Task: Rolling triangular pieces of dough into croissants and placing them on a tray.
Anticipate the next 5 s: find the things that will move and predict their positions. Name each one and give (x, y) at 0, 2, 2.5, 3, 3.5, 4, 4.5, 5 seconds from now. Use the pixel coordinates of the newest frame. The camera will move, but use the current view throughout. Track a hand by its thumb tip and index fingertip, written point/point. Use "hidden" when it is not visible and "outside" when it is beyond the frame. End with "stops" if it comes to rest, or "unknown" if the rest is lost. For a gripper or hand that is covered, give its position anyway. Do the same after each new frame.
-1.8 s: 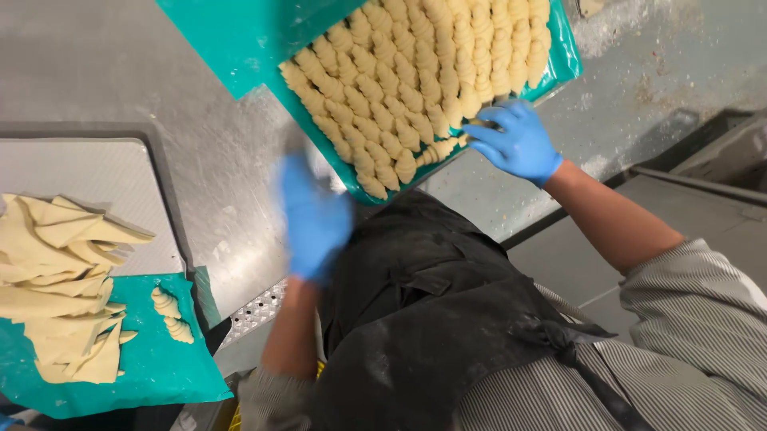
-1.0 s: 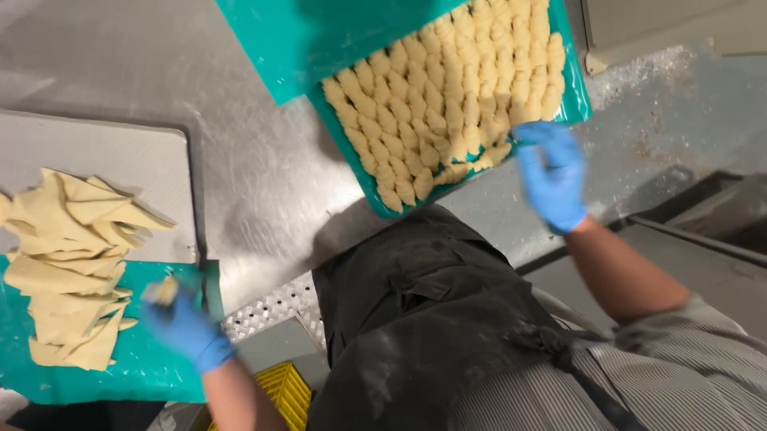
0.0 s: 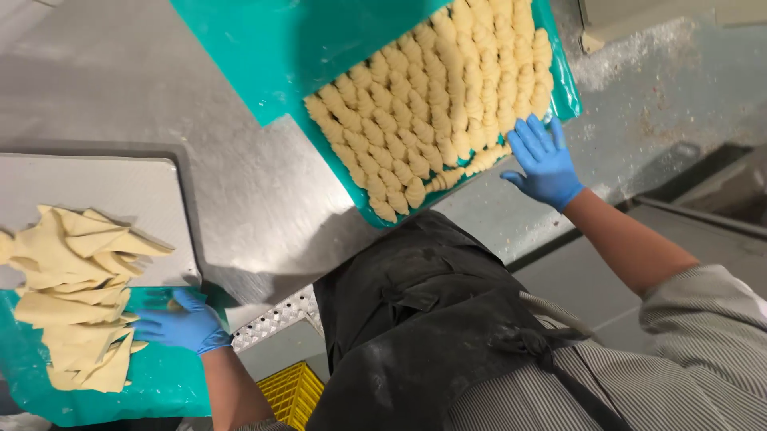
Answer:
dough triangle for a croissant: hidden hidden hidden (52, 213) (230, 222) (226, 244) (260, 210) (237, 220)
flat dough triangle: hidden hidden hidden (80, 199) (278, 179) (283, 191) (259, 203) (121, 228)
left hand: (177, 289)/(141, 306) (187, 277)/(171, 272) (65, 222)/(52, 201) (66, 223)/(46, 213) (232, 265)/(227, 235) (243, 281)/(222, 254) (187, 268)/(185, 250) (214, 234)/(258, 214)

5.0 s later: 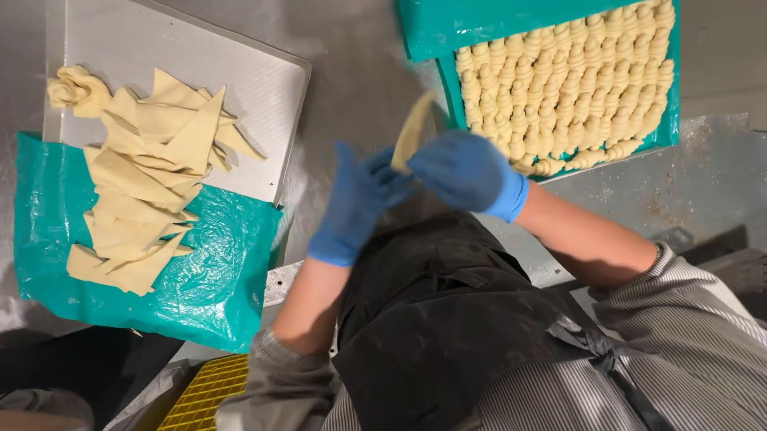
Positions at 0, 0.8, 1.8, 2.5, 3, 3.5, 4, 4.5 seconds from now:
dough triangle for a croissant: (411, 134) (405, 139) (407, 133) (407, 129) (408, 136) (402, 129) (478, 170) (574, 186)
left hand: (351, 150)/(390, 147) (426, 203)/(421, 173) (414, 195)/(410, 171) (417, 201)/(413, 173) (410, 185)/(398, 152) (387, 190)/(363, 161) (429, 194)/(436, 180) (499, 190)/(503, 173)
right hand: (422, 177)/(417, 163) (406, 149)/(402, 145) (407, 107)/(409, 100) (427, 203)/(421, 171) (423, 191)/(418, 158) (409, 147)/(400, 126) (487, 170)/(463, 149) (561, 204)/(539, 164)

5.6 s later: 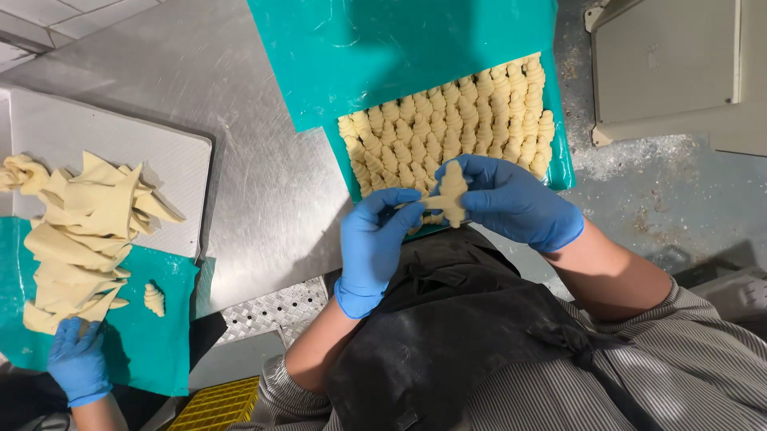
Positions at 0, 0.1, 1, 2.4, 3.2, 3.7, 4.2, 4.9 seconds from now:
dough triangle for a croissant: (452, 194) (441, 200) (475, 21) outside stops
dough triangle for a croissant: hidden hidden hidden (145, 189) (256, 198) (305, 167) (312, 204) (330, 203)
flat dough triangle: hidden hidden hidden (148, 183) (236, 191) (199, 206) (153, 196) (153, 196)
left hand: (417, 209)/(417, 197) (419, 209)/(420, 197) (387, 177)/(369, 149) (152, 206)/(129, 194) (278, 226)/(256, 193) (179, 218)/(182, 206) (308, 212)/(318, 196) (316, 220)/(308, 203)
right hand: (465, 204)/(436, 175) (461, 204)/(433, 180) (465, 70)/(445, 60) (441, 114)/(442, 98) (283, 216)/(270, 204) (340, 157)/(334, 162) (316, 230)/(309, 199) (322, 198)/(320, 200)

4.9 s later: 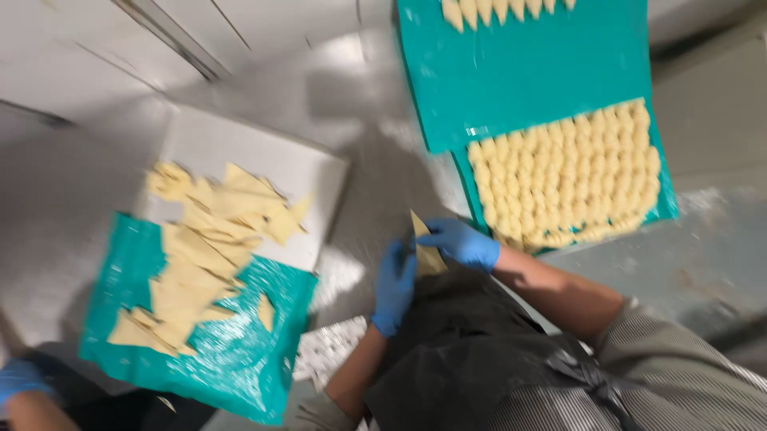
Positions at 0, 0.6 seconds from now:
dough triangle for a croissant: (425, 245) (414, 223)
left hand: (412, 260)/(402, 243) (441, 284)/(435, 246)
right hand: (421, 240)/(415, 242) (410, 226)/(412, 224)

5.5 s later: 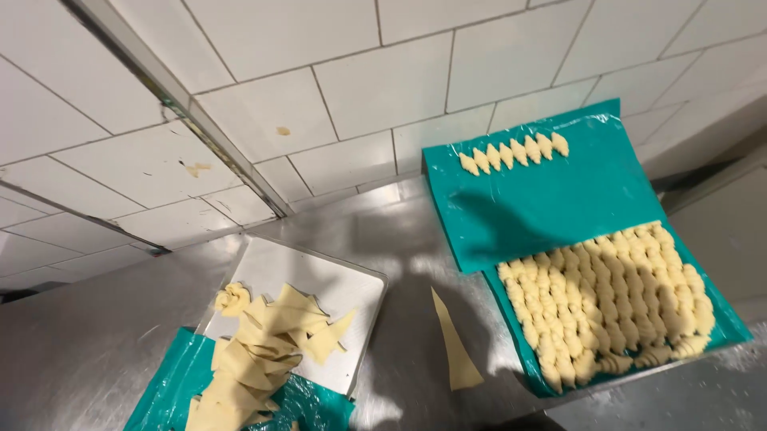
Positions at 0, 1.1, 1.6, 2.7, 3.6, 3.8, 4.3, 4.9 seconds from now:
dough triangle for a croissant: (458, 353) (458, 353) (460, 354) (456, 346) (441, 342) (455, 358) (517, 371) (631, 348)
left hand: (178, 244)/(159, 189) (325, 363)/(305, 286) (465, 406)/(464, 387) (471, 413)/(464, 378) (431, 383)/(414, 359) (444, 373)/(441, 355) (470, 390)/(473, 370) (557, 364)/(557, 347)

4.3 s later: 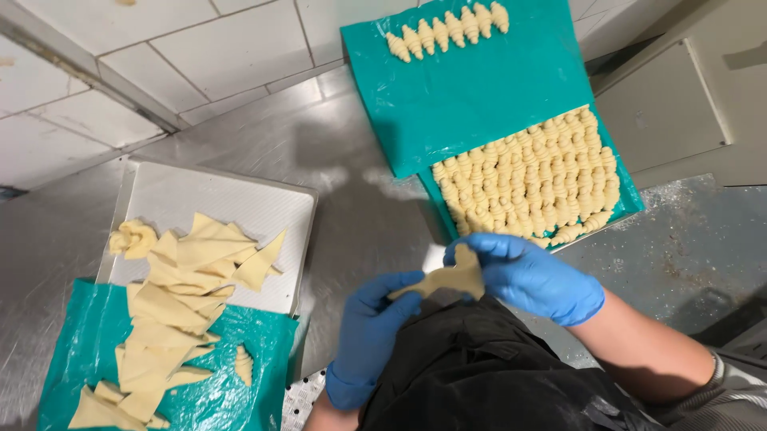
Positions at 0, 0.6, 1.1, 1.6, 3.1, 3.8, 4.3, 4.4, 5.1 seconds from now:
dough triangle for a croissant: (459, 275) (578, 233) (623, 203) (612, 187) hidden (505, 22) (505, 22) (505, 22) hidden
flat dough triangle: (259, 265) (259, 265) (259, 265) (259, 265) (259, 265) (259, 265) (257, 269) (279, 283) (392, 274)
left hand: (413, 299)/(414, 279) (496, 260)/(495, 244) (549, 223)/(547, 211) (547, 217)/(546, 204) (431, 299)/(420, 284) (241, 302)/(224, 275) (254, 283)/(245, 281) (276, 280)/(268, 272) (426, 325)/(413, 295)
right hand: (484, 281)/(455, 247) (572, 251)/(535, 227) (611, 218)/(562, 201) (592, 197)/(551, 184) (482, 24)/(489, 2) (528, 158)/(525, 146) (502, 224)/(497, 209) (468, 246)/(461, 230) (391, 274)/(387, 267)

